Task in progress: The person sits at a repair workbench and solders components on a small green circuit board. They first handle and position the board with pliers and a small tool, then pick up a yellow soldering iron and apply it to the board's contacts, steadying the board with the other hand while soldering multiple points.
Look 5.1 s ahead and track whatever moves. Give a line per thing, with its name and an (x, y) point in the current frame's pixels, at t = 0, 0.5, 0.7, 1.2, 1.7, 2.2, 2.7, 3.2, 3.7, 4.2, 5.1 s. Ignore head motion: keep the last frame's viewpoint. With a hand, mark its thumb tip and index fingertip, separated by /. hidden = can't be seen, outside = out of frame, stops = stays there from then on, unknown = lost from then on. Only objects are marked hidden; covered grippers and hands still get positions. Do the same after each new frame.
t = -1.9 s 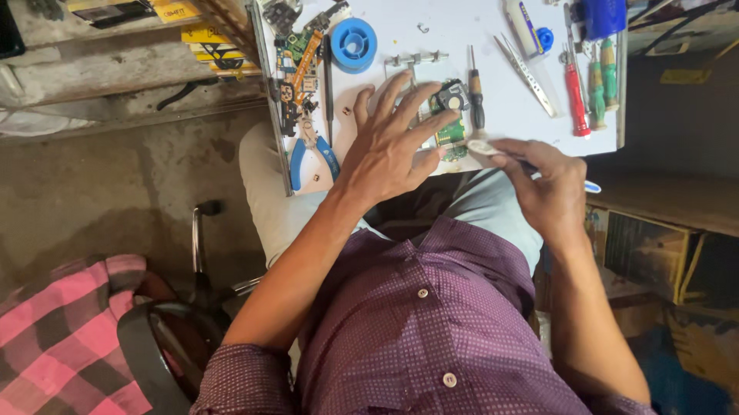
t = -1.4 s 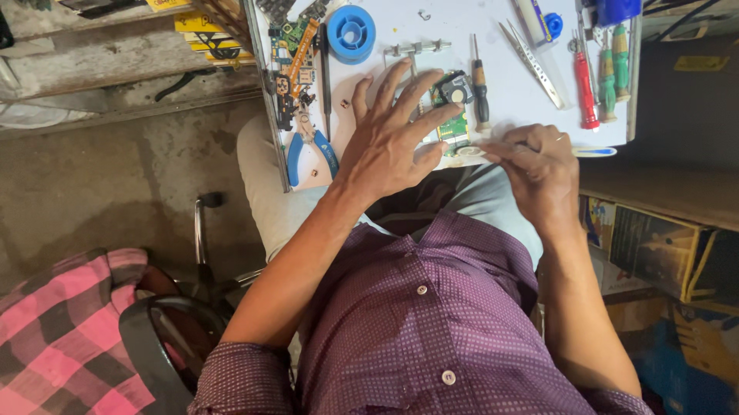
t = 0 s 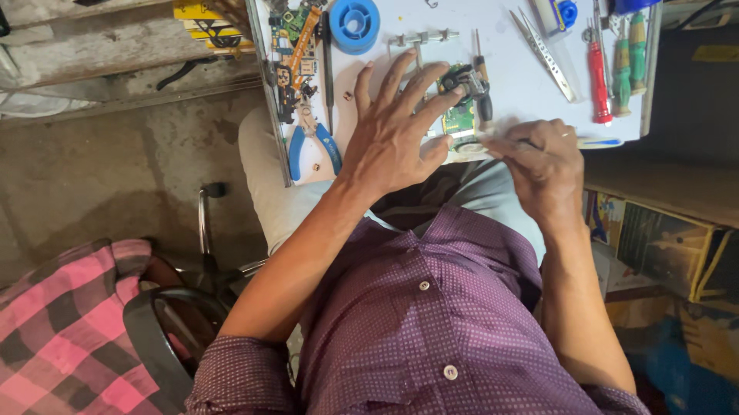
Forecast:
right hand: (495, 154)/(483, 141) (496, 153)/(485, 141) (497, 155)/(481, 146) (500, 152)/(485, 140) (501, 151)/(488, 139) (501, 151)/(489, 140) (505, 162)/(494, 153) (506, 149)/(495, 140) (507, 148)/(495, 138) (501, 149)/(489, 142) (500, 148)/(488, 137)

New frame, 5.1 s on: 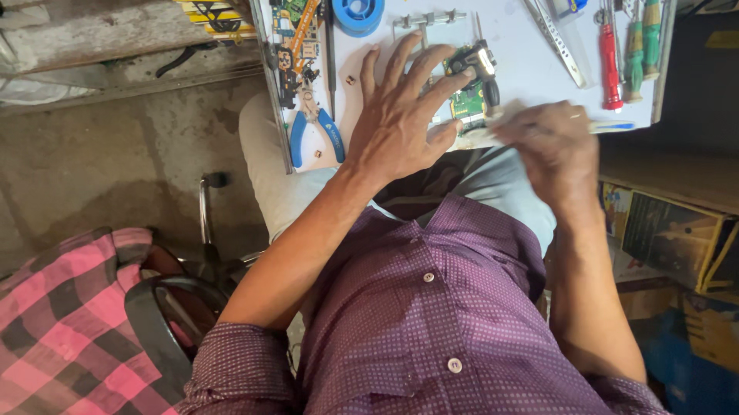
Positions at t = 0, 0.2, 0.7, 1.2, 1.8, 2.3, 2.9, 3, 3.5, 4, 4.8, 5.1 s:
white and blue toothbrush: (548, 131) (543, 128) (544, 134) (540, 136) (552, 131) (540, 138) (543, 138) (560, 134) (558, 132) (542, 129) (537, 133) (528, 133)
right hand: (504, 137)/(493, 126) (499, 137)/(486, 128) (505, 139)/(494, 131) (504, 143)/(494, 135) (503, 140)/(496, 131) (504, 154)/(491, 140) (505, 147)/(499, 134) (519, 139)/(516, 125) (518, 139)/(505, 121) (511, 144)/(490, 132) (510, 145)/(490, 132) (504, 150)/(484, 137)

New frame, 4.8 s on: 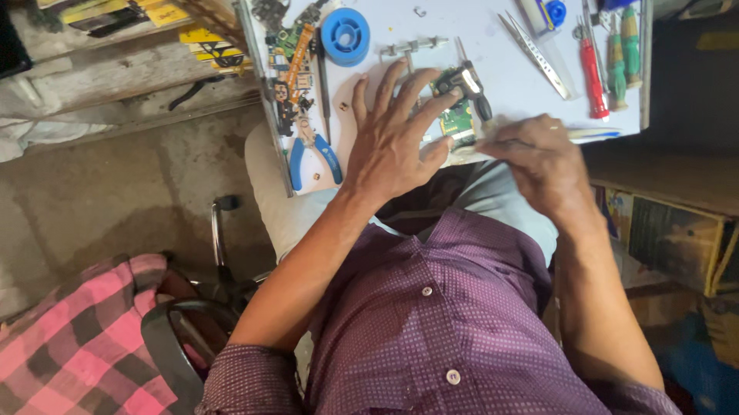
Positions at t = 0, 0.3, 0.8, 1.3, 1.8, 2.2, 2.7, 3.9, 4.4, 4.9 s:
white and blue toothbrush: (535, 142) (526, 143) (531, 137) (538, 134) (571, 128) (552, 133) (543, 138) (533, 142) stops
left hand: (448, 143)/(453, 95) (448, 144)/(452, 96) (448, 143)/(453, 96) (450, 141)/(454, 95) (437, 128)/(434, 81) (359, 85)/(352, 77) (353, 75)/(339, 10) (330, 88)/(327, 78) (343, 63)/(330, 1) (316, 103)/(310, 98)
right hand: (509, 155)/(488, 144) (503, 160)/(482, 149) (503, 155)/(480, 145) (509, 151)/(487, 141) (538, 123)/(539, 111) (524, 125)/(524, 111) (516, 130)/(514, 116) (508, 132)/(507, 119) (507, 131)/(506, 120) (513, 133)/(512, 119)

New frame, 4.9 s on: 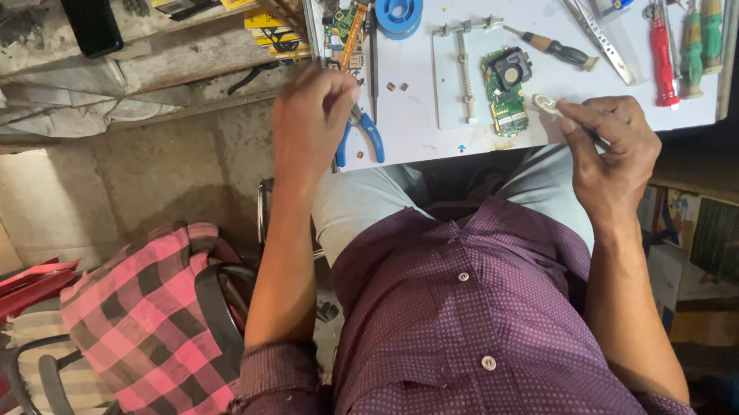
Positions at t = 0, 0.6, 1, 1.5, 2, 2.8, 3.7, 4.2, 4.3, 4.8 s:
white and blue toothbrush: (589, 131) (588, 132) (586, 133) (586, 139) (584, 137) (576, 139) (574, 141) (584, 138) stops
small green circuit board: (507, 90) (507, 90) (507, 90) (507, 90) (507, 90) (507, 90) (507, 90) (525, 79) stops
metal circuit board holder: (465, 75) (465, 75) (465, 75) (465, 75) (465, 75) (465, 75) (465, 75) (484, 66) stops
blue solder wire spool: (398, 13) (398, 13) (398, 13) (398, 13) (396, 11) outside (396, 18) stops
left hand: (364, 88)/(358, 82) (358, 161)/(358, 149) (369, 150)/(366, 142) (402, 130)/(397, 125) (400, 59)/outside outside (433, 112)/(428, 68) (461, 126)/(452, 73) (452, 109)/(442, 59) (345, 58)/(335, 39)
right hand: (566, 126)/(566, 111) (564, 125)/(565, 108) (564, 126)/(563, 110) (559, 125)/(560, 112) (557, 124)/(556, 111) (551, 126)/(550, 109) (546, 128)/(546, 109) (557, 126)/(556, 105) (561, 126)/(559, 105) (560, 118)/(560, 99)

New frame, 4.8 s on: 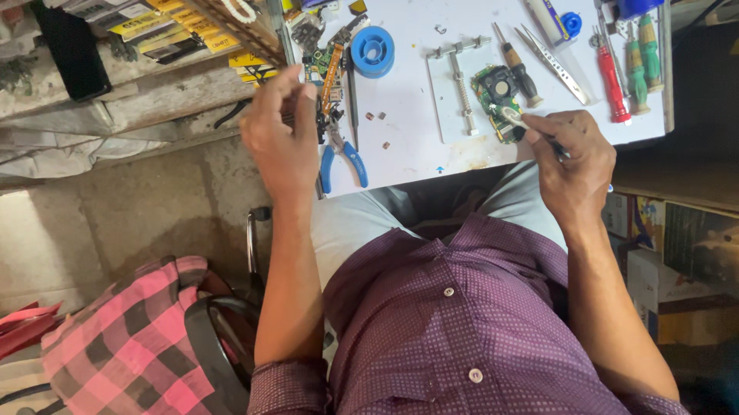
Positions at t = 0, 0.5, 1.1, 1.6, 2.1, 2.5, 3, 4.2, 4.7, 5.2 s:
white and blue toothbrush: (557, 148) (554, 144) (558, 144) (563, 146) (566, 145) (566, 146) (569, 152) (484, 178) (494, 170) (485, 174)
tiny metal connector: (382, 115) (382, 115) (382, 115) (382, 115) (382, 115) hidden hidden (454, 148) (449, 144) (446, 140)
left hand: (326, 90)/(316, 73) (363, 124)/(362, 114) (370, 123)/(367, 111) (370, 123)/(365, 123) (382, 123)/(375, 114) (397, 120)/(395, 115) (422, 125)/(423, 113) (444, 150)/(449, 137) (435, 141)/(442, 134) (439, 140)/(445, 130)
right hand: (531, 135)/(529, 118) (530, 131)/(528, 117) (531, 130)/(533, 116) (536, 132)/(540, 119) (540, 131)/(543, 118) (540, 131)/(544, 119) (541, 136)/(546, 119) (480, 150)/(461, 139) (481, 153)/(479, 136) (471, 157)/(469, 143)

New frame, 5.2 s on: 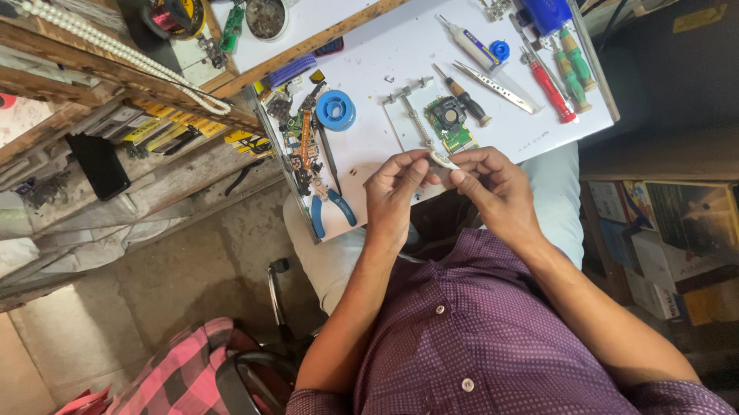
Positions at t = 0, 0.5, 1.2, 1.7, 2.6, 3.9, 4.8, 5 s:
white and blue toothbrush: (475, 187) (475, 187) (470, 201) (480, 206) (488, 199) (483, 193) (522, 89) (507, 66)
tiny metal connector: (428, 164) hidden hidden hidden hidden hidden (403, 174) (399, 180)
left hand: (424, 165)/(428, 154) (422, 174)/(426, 163) (416, 188)/(421, 177) (430, 184)/(435, 172) (436, 178)/(442, 167) (428, 179)/(431, 169) (391, 183)/(392, 171) (389, 187)/(389, 176)
right hand: (457, 175)/(454, 162) (457, 181)/(454, 170) (450, 199)/(448, 187) (459, 195)/(458, 183) (470, 190)/(470, 179) (465, 190)/(461, 177) (500, 84)/(508, 67) (495, 57)/(490, 43)

